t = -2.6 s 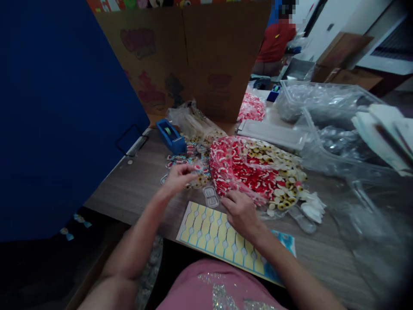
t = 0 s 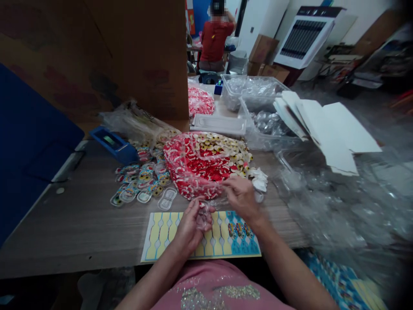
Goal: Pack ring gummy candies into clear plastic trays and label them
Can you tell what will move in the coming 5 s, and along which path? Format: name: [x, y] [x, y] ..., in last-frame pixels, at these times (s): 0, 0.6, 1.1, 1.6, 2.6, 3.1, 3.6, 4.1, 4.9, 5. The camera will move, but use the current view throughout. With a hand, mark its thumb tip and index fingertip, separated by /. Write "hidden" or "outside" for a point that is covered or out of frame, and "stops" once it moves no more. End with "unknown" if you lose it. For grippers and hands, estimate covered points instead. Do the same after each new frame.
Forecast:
clear plastic candy tray: [205, 215] [206, 211] [194, 208] [195, 204] [199, 213] [205, 218] [207, 227] [202, 232] [204, 205] [204, 206]
red and white gummy candy: [203, 205] [203, 200] [192, 198] [193, 198] [199, 204] [206, 212] [208, 219] [203, 223] [203, 199] [203, 198]
yellow eye-shaped gummy candy: hidden [207, 209] [195, 210] [196, 214] [198, 221] [204, 224] [205, 234] [200, 239] [204, 213] [205, 214]
left hand: [203, 200]/[204, 198] [199, 194]/[204, 193] [190, 195]/[190, 190] [189, 195]/[194, 191] [197, 199]/[201, 198] [208, 206]/[207, 202] [211, 214]/[208, 207] [205, 217]/[203, 211] [212, 201]/[205, 192] [214, 202]/[206, 192]
right hand: [222, 187]/[219, 188] [211, 204]/[206, 203] [200, 212]/[197, 212] [197, 215]/[190, 213] [204, 206]/[201, 202] [261, 183]/[260, 172] [261, 179]/[258, 178] [248, 160]/[251, 155] [235, 196]/[240, 200] [226, 203]/[231, 199]

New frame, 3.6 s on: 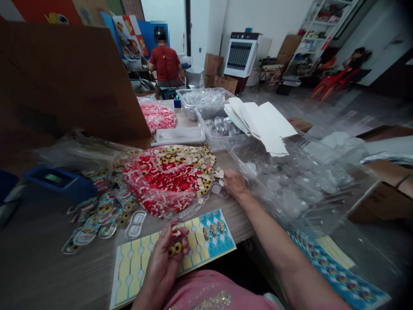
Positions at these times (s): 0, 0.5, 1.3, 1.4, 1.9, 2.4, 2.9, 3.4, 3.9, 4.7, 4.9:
clear plastic candy tray: [176, 242] [172, 248] [169, 221] [170, 220] [175, 220] [175, 226] [176, 228] [179, 230] [180, 228] [176, 225] [182, 225]
red and white gummy candy: [176, 233] [172, 239] [168, 214] [167, 213] [174, 214] [175, 219] [176, 226] [185, 229] [186, 227] [182, 224] [188, 223]
yellow eye-shaped gummy candy: [175, 250] [170, 257] [170, 228] [171, 229] [174, 231] [177, 233] [174, 232] [171, 231] [172, 228] [170, 224] [175, 224]
clear plastic tray lid: hidden hidden [192, 206] [187, 211] [190, 222] [181, 223] [177, 228] [179, 228] [181, 225] [176, 224] [181, 224]
left hand: [177, 226]/[176, 220] [171, 232]/[173, 226] [175, 214]/[171, 207] [177, 214]/[171, 206] [185, 217]/[176, 206] [166, 210]/[180, 208] [183, 236]/[183, 210] [183, 231]/[181, 231] [185, 228]/[186, 227] [180, 226]/[179, 224] [184, 226]/[183, 223]
right hand: [226, 178]/[224, 178] [212, 163]/[215, 159] [198, 202]/[204, 204] [191, 212]/[196, 206] [188, 245]/[179, 209] [183, 237]/[175, 205] [177, 241]/[171, 215] [188, 227]/[187, 212] [190, 226]/[186, 211] [206, 219]/[203, 221] [207, 221]/[206, 222]

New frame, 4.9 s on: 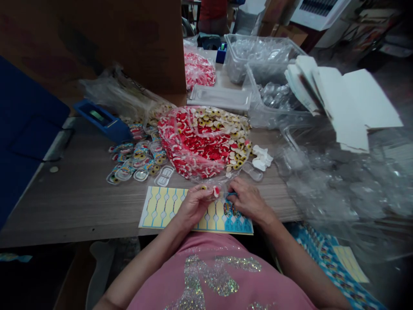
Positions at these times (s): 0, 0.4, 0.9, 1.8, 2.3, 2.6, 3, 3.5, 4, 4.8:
clear plastic candy tray: [210, 190] [209, 189] [209, 187] [219, 194] [217, 191] [226, 187] [215, 183] [211, 177] [211, 178] [208, 183]
red and white gummy candy: [217, 191] [215, 190] [215, 187] [224, 196] [222, 192] [233, 188] [223, 185] hidden hidden hidden
yellow eye-shaped gummy candy: [204, 188] [202, 187] [203, 185] [211, 190] [209, 188] [219, 185] [209, 182] [206, 175] [205, 177] [204, 184]
clear plastic tray lid: [210, 189] [209, 188] [209, 186] [219, 193] [217, 190] [226, 186] [215, 182] [211, 176] [211, 177] [208, 183]
blue candy-shaped sticker label: [226, 208] [226, 208] [226, 204] [236, 207] [274, 195] [262, 165] [226, 159] [217, 180] [215, 181] [211, 190]
left hand: [214, 193]/[212, 190] [212, 192]/[211, 189] [213, 189]/[209, 188] [220, 196]/[220, 192] [221, 192]/[219, 190] [234, 188]/[231, 188] [218, 186]/[222, 188] [214, 180]/[214, 178] [216, 180]/[213, 184] [214, 187]/[214, 188]
right hand: [232, 194]/[230, 195] [230, 194]/[225, 192] [231, 198]/[226, 199] [239, 209]/[232, 207] [274, 196]/[273, 198] [267, 170]/[266, 167] [237, 161]/[233, 159] [223, 179]/[222, 184] [221, 179]/[222, 184] [221, 184]/[215, 182]

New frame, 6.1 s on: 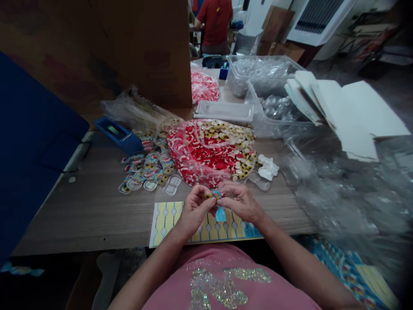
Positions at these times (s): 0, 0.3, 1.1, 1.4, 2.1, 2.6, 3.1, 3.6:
clear plastic candy tray: [214, 195] [212, 192] [208, 193] [205, 191] [207, 197] [202, 189] [175, 177] [146, 148]
clear plastic tray lid: [214, 195] [212, 192] [208, 193] [205, 191] [207, 196] [202, 188] [175, 176] [146, 148]
blue candy-shaped sticker label: [218, 196] [211, 192] [214, 190] [208, 187] [208, 200] [202, 188] [177, 176] hidden
left hand: [218, 199]/[211, 196] [215, 195]/[212, 197] [208, 196]/[204, 192] [206, 195]/[200, 190] [211, 203]/[207, 199] [202, 194]/[201, 189] [174, 178]/[173, 176] [154, 148]/[149, 146]
right hand: [218, 200]/[219, 203] [215, 198]/[217, 195] [218, 194]/[224, 186] [215, 192]/[211, 189] [214, 201]/[208, 199] [209, 192]/[204, 194] [232, 191]/[228, 184] [267, 168]/[264, 169]

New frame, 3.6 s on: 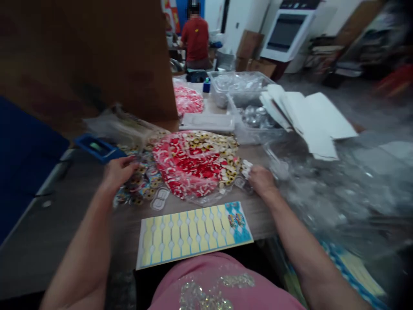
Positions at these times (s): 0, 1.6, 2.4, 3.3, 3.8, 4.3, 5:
crumpled white tissue: [247, 169] [247, 169] [247, 169] [255, 164] hidden hidden [211, 195]
bunch of clear plastic trays: hidden hidden hidden hidden [289, 162] [314, 174] [253, 184]
left hand: [142, 163]/[137, 162] [178, 208]/[179, 200] [195, 219]/[198, 212] [259, 186]/[258, 186] [246, 163]/[246, 165] unknown
right hand: [253, 174]/[251, 175] [318, 186]/[311, 186] [279, 175]/[282, 157] [278, 176]/[267, 162] [288, 173]/[275, 159] [302, 185]/[303, 162] [255, 190]/[248, 181]

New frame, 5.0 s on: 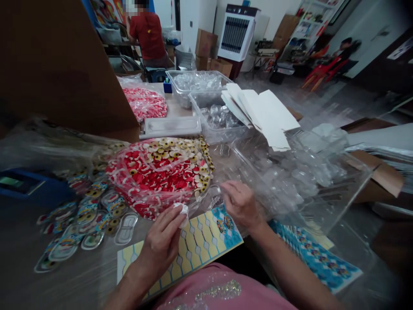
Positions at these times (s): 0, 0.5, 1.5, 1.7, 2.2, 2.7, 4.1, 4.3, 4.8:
crumpled white tissue: [183, 212] [198, 223] [208, 247] [232, 243] [238, 215] [223, 242] stops
bunch of clear plastic trays: [223, 191] [229, 177] stops
clear plastic candy tray: hidden hidden hidden hidden hidden [214, 190] [170, 237] [170, 241] [177, 235]
red and white gummy candy: hidden hidden hidden hidden hidden hidden [164, 222] [165, 226] [174, 221]
left hand: [178, 227]/[189, 216] [186, 243]/[199, 233] [200, 245]/[209, 243] [223, 236]/[230, 233] [183, 277]/[187, 261] [178, 273]/[183, 264] [159, 218]/[168, 211] [159, 221]/[167, 217] [173, 222]/[175, 217]
right hand: [227, 194]/[219, 186] [241, 220]/[231, 214] [233, 185]/[228, 177] [231, 220]/[226, 215] [245, 203]/[238, 199] [218, 188]/[216, 191] [170, 217]/[167, 222] [168, 217]/[162, 218] [197, 182]/[199, 181]

